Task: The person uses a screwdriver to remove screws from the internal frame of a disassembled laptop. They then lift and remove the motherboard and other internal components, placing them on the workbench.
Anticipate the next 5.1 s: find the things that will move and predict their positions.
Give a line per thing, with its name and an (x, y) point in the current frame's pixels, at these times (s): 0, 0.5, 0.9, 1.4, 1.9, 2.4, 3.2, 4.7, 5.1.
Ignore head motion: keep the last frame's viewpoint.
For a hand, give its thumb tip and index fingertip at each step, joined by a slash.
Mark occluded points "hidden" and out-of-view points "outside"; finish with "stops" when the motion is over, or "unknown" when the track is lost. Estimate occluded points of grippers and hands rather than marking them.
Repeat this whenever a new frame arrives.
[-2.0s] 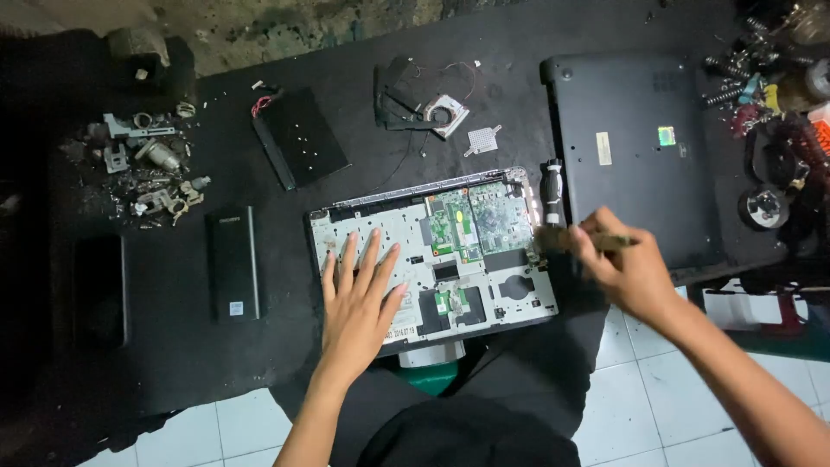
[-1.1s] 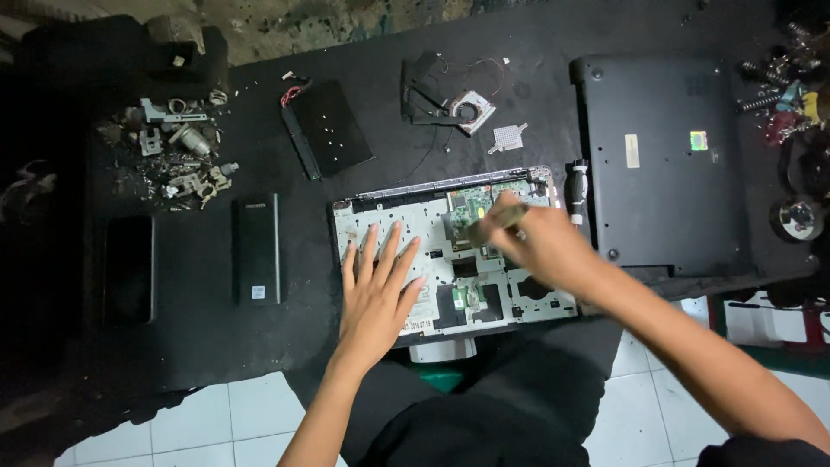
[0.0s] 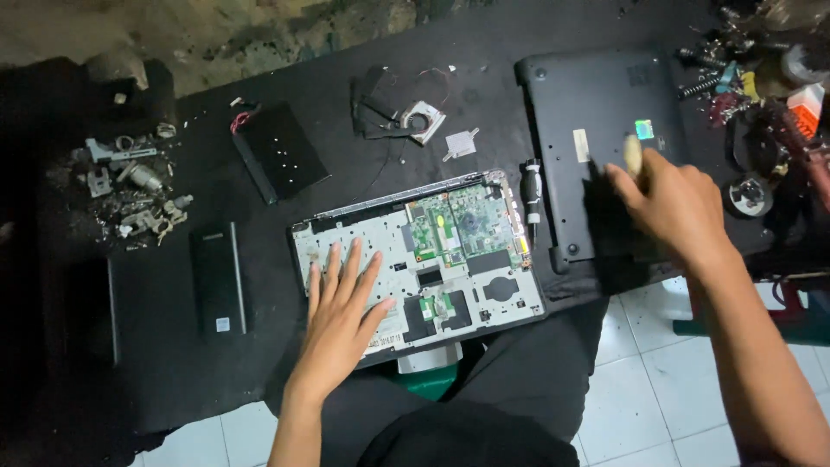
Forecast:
wooden-handled paintbrush: (634, 166) (563, 165) (562, 163) (573, 195) stops
black and silver screwdriver: (532, 201) (532, 201) (530, 183) (461, 172) (448, 173) (452, 173) (461, 170) (453, 175) (454, 175)
left hand: (392, 306)/(381, 252) (421, 249)/(411, 213) stops
right hand: (612, 170)/(643, 186) (533, 192)/(561, 201) (526, 197)/(546, 196) (442, 187)/(491, 124) (429, 191)/(475, 139) (433, 193)/(476, 144) (435, 187)/(492, 142) (428, 190)/(479, 145) (434, 192)/(481, 149)

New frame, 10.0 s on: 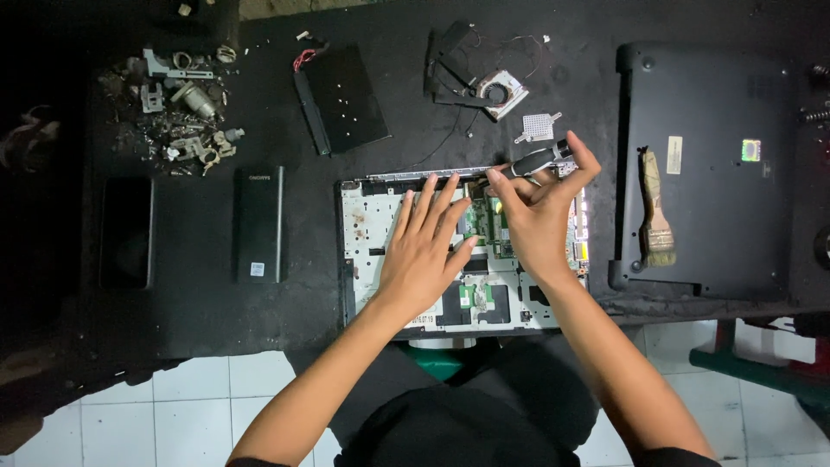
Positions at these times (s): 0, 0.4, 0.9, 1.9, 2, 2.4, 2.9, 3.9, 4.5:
black and silver screwdriver: (530, 163) (531, 163) (531, 164) (523, 146) (510, 149) (508, 148) (496, 165) stops
right hand: (502, 178)/(571, 140) (502, 178)/(569, 142) (502, 177)/(570, 140) (502, 155)/(562, 111) (492, 160)/(544, 115) (496, 160)/(537, 119) (480, 180)/(507, 144) (476, 180)/(510, 138) (477, 178)/(516, 138)

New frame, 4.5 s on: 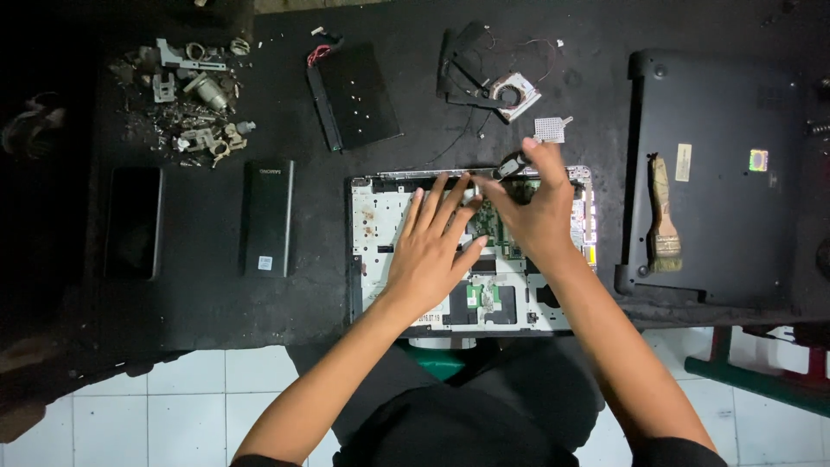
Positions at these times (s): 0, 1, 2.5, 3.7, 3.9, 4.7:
black and silver screwdriver: (508, 166) (511, 163) (508, 165) (543, 163) (542, 161) (531, 161)
left hand: (486, 239)/(480, 201) (486, 238)/(478, 205) (486, 239)/(480, 199) (477, 199)/(476, 195) (460, 187)/(456, 183) (376, 130)/(380, 129)
right hand: (489, 178)/(532, 138) (484, 180)/(535, 138) (490, 179)/(532, 139) (506, 177)/(586, 133) (509, 174)/(580, 129) (499, 176)/(559, 128)

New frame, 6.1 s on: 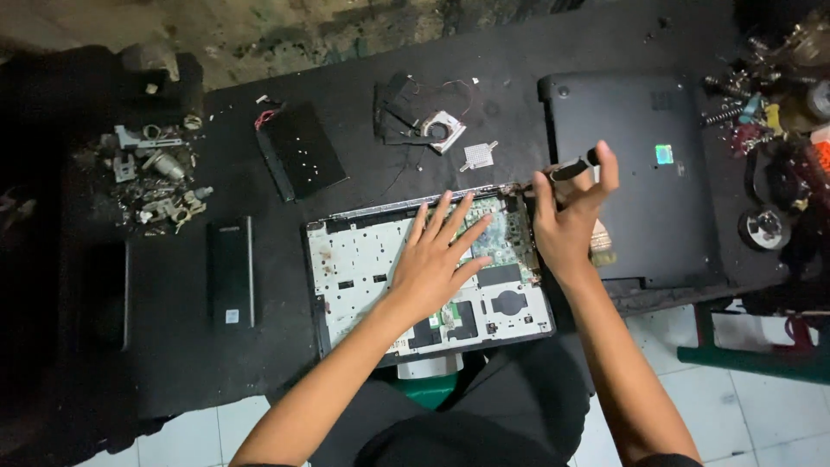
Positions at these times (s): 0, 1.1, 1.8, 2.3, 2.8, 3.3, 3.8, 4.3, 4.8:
black and silver screwdriver: (567, 171) (563, 169) (546, 174) (547, 171) (550, 173) (553, 175) stops
right hand: (543, 174)/(601, 147) (543, 175)/(593, 147) (520, 180)/(561, 151) (519, 179)/(578, 143) (523, 182)/(568, 153) (528, 177)/(575, 149) (529, 179)/(574, 152) (533, 177)/(584, 148) (534, 176)/(587, 149)

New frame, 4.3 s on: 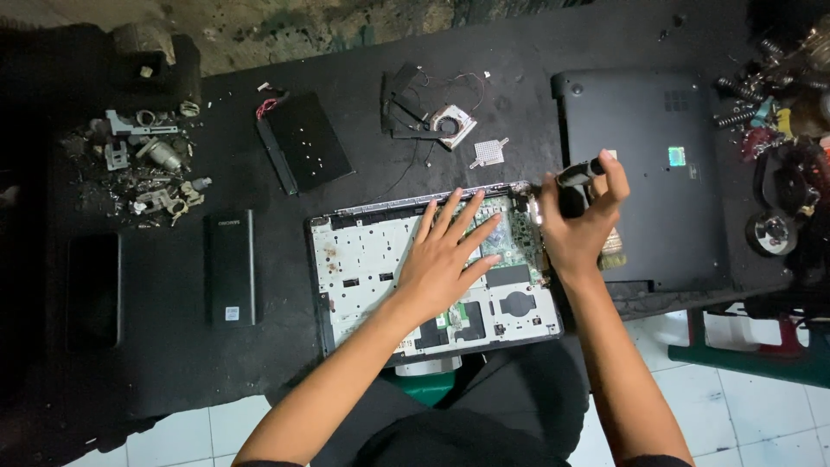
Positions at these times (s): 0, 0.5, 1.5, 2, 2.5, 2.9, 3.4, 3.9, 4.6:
black and silver screwdriver: (573, 175) (574, 174) (580, 172) (613, 170) (564, 201) (556, 202) (540, 251) (531, 254) (617, 260)
tiny screw: hidden hidden hidden (544, 189) (482, 232) (417, 216) hidden hidden hidden
left hand: (499, 258)/(500, 219) (499, 257)/(500, 218) (499, 257)/(500, 218) (480, 229)/(479, 220) (477, 243)/(484, 237) (417, 226)/(423, 212) (315, 137)/(317, 136) (317, 142)/(318, 136) (449, 264)/(458, 220)
right hand: (548, 176)/(606, 149) (549, 176)/(609, 150) (557, 172)/(617, 144) (587, 169)/(660, 152) (540, 197)/(618, 178) (529, 197)/(606, 179) (521, 258)/(570, 223) (516, 261)/(562, 223) (603, 250)/(683, 232)

